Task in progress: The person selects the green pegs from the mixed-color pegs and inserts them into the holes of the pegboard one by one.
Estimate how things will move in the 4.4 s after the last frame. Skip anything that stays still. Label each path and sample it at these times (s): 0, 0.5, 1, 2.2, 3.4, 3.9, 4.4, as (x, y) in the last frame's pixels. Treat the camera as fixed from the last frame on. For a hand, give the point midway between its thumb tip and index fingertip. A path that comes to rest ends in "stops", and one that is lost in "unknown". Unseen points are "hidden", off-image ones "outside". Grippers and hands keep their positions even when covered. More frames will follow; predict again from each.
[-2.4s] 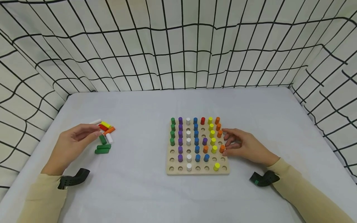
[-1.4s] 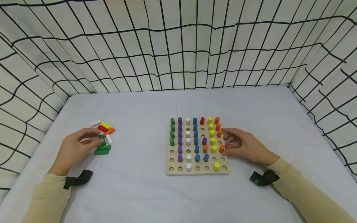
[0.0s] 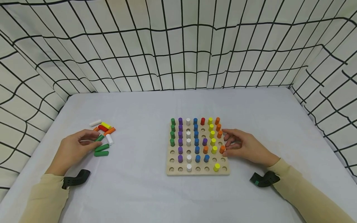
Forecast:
green peg: (99, 139) (99, 138) (98, 138) (108, 138) (129, 138) (141, 138) (152, 139)
left hand: (96, 140) (95, 140) (92, 138) (106, 138) (123, 141) (135, 141) (146, 141)

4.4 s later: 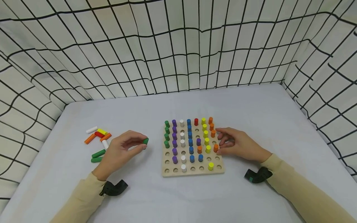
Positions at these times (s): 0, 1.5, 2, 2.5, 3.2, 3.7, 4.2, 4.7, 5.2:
green peg: (146, 142) (166, 149) (167, 150) stops
left hand: (139, 144) (158, 150) (160, 151) (160, 152) (126, 147) (101, 149) (94, 148) (95, 150) (97, 151)

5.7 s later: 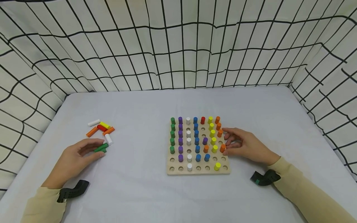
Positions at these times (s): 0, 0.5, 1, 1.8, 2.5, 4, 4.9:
green peg: (101, 147) (100, 147) (98, 146) (94, 143) (97, 138) (134, 140) (154, 145)
left hand: (99, 147) (99, 148) (96, 146) (93, 141) (93, 138) (130, 142) (148, 147)

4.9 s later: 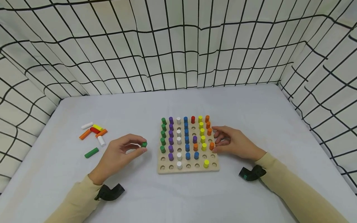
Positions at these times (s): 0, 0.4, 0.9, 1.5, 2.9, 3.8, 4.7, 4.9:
green peg: (144, 145) (150, 148) (155, 152) (160, 155) (162, 157) stops
left hand: (139, 147) (145, 150) (150, 154) (155, 156) (118, 145) (85, 143) (85, 147) (87, 147)

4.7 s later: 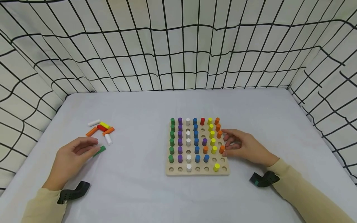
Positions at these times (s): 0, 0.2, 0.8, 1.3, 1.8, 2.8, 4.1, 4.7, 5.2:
green peg: (100, 151) (100, 151) (101, 150) (100, 150) (100, 147) (103, 141) (141, 152) (159, 158) (168, 162)
left hand: (93, 145) (94, 145) (97, 149) (97, 150) (96, 148) (98, 141) (135, 151) (153, 159) (161, 162)

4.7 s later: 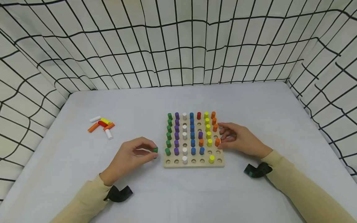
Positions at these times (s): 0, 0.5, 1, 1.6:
green peg: (155, 151) (163, 155) (168, 158) (167, 160)
left hand: (150, 152) (158, 155) (162, 160) (161, 161)

